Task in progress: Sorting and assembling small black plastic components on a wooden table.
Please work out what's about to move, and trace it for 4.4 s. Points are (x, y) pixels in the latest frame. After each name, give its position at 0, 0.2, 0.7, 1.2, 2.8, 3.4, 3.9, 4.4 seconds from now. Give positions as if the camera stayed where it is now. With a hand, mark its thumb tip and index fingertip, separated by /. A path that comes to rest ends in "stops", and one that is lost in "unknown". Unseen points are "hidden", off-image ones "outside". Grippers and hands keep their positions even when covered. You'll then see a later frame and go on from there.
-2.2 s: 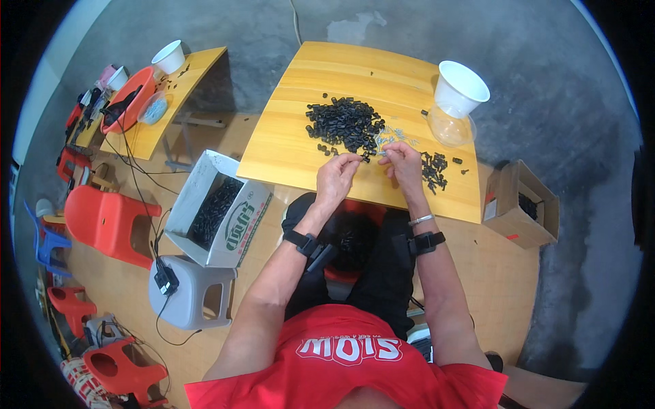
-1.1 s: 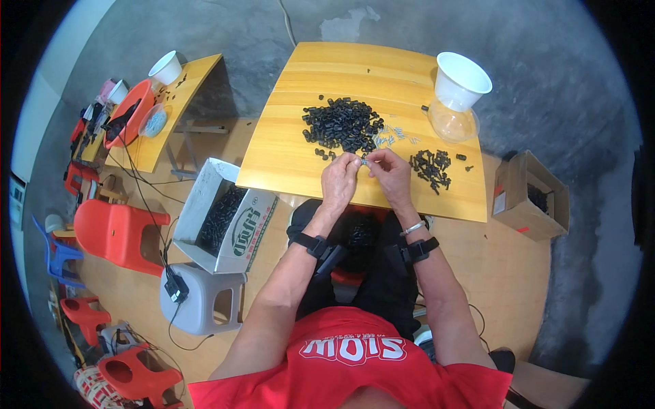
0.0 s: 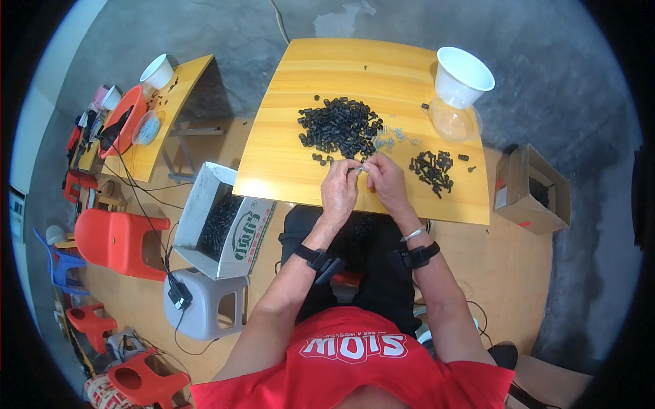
right hand: (366, 165)/(366, 170) (366, 163)/(368, 170) (367, 168)/(367, 168) (373, 168)/(373, 164) (398, 172)/(400, 167) (380, 181)/(381, 178) (380, 175)/(382, 170) (371, 176)/(372, 172)

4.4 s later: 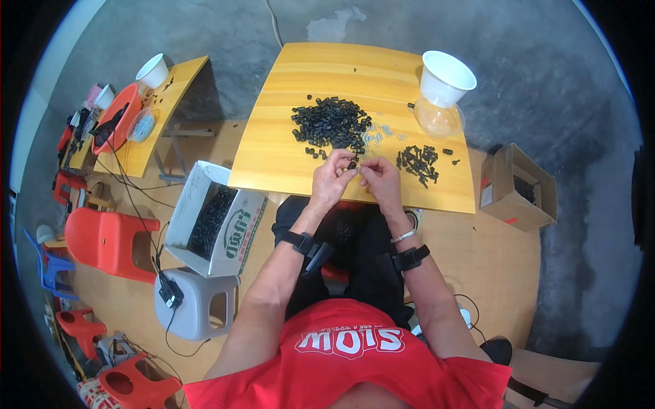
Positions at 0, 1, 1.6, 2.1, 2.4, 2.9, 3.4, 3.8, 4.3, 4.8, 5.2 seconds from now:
small black plastic sleeve: (352, 166) (353, 170) (353, 169) (334, 154) (325, 159) (338, 167) (340, 171) stops
left hand: (355, 172)/(352, 162) (357, 175)/(355, 166) (356, 174)/(353, 167) (339, 160)/(335, 153) (330, 160)/(326, 154) (340, 171)/(337, 164) (342, 174)/(340, 168) (341, 177)/(342, 171) stops
right hand: (361, 169)/(361, 165) (362, 170)/(363, 167) (362, 169)/(361, 166) (367, 170)/(366, 163) (352, 167)/(353, 164) (350, 166)/(353, 161) (347, 171)/(347, 166) (348, 172)/(349, 167) (349, 168)/(349, 168) (347, 168)/(347, 170) (344, 169)/(344, 170)

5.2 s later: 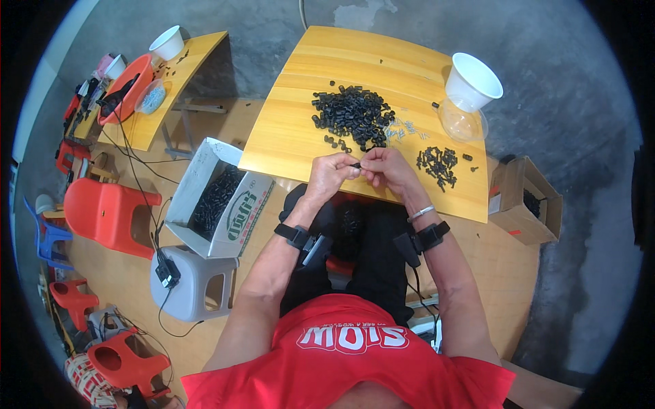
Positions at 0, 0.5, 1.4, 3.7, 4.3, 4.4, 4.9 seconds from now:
small black plastic sleeve: hidden hidden hidden hidden (364, 159) (361, 159) (350, 163)
left hand: (356, 170)/(359, 165) (354, 169)/(357, 165) (353, 163)/(356, 160) (328, 146)/(327, 135) (357, 161)/(360, 152) (357, 167)/(360, 160) (351, 168)/(354, 159)
right hand: (362, 161)/(362, 163) (360, 160)/(362, 162) (365, 162)/(367, 165) (385, 145)/(388, 144) (368, 163)/(370, 161) (365, 170)/(367, 165) (391, 154)/(393, 150)

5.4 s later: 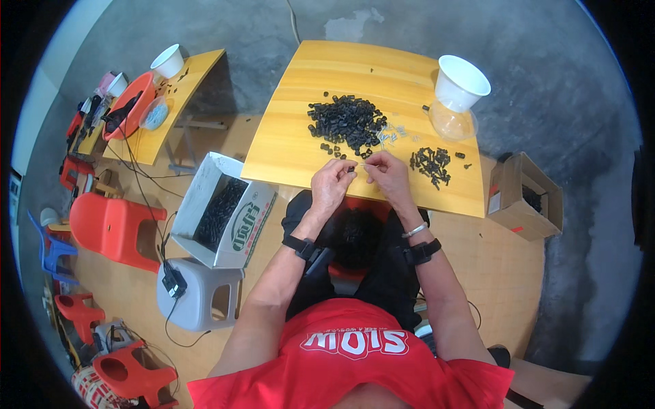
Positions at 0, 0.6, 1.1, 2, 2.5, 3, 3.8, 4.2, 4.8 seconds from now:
small black plastic sleeve: (351, 170) (352, 171) (339, 162) (348, 165) (349, 169) (350, 171) (346, 171) (346, 171) hidden
left hand: (352, 175)/(353, 166) (355, 176)/(352, 169) (343, 168)/(343, 160) (345, 169)/(348, 163) (345, 170)/(349, 166) (345, 171)/(348, 166) (343, 172)/(346, 168) (342, 171)/(344, 167) (337, 167)/(339, 161)
right hand: (368, 166)/(369, 165) (357, 172)/(356, 168) (360, 162)/(360, 159) (357, 164)/(356, 161) (354, 166)/(354, 166) (355, 168)/(355, 169) (352, 169)/(353, 168) (350, 171)/(353, 170) (384, 160)/(386, 159)

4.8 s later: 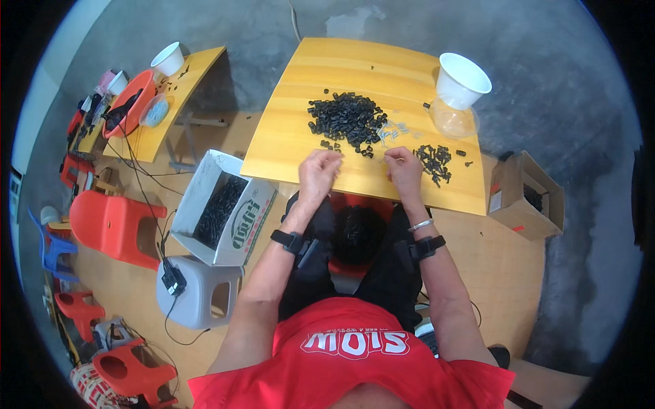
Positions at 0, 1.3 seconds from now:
left hand: (339, 164)/(340, 158) (320, 146)/(321, 138)

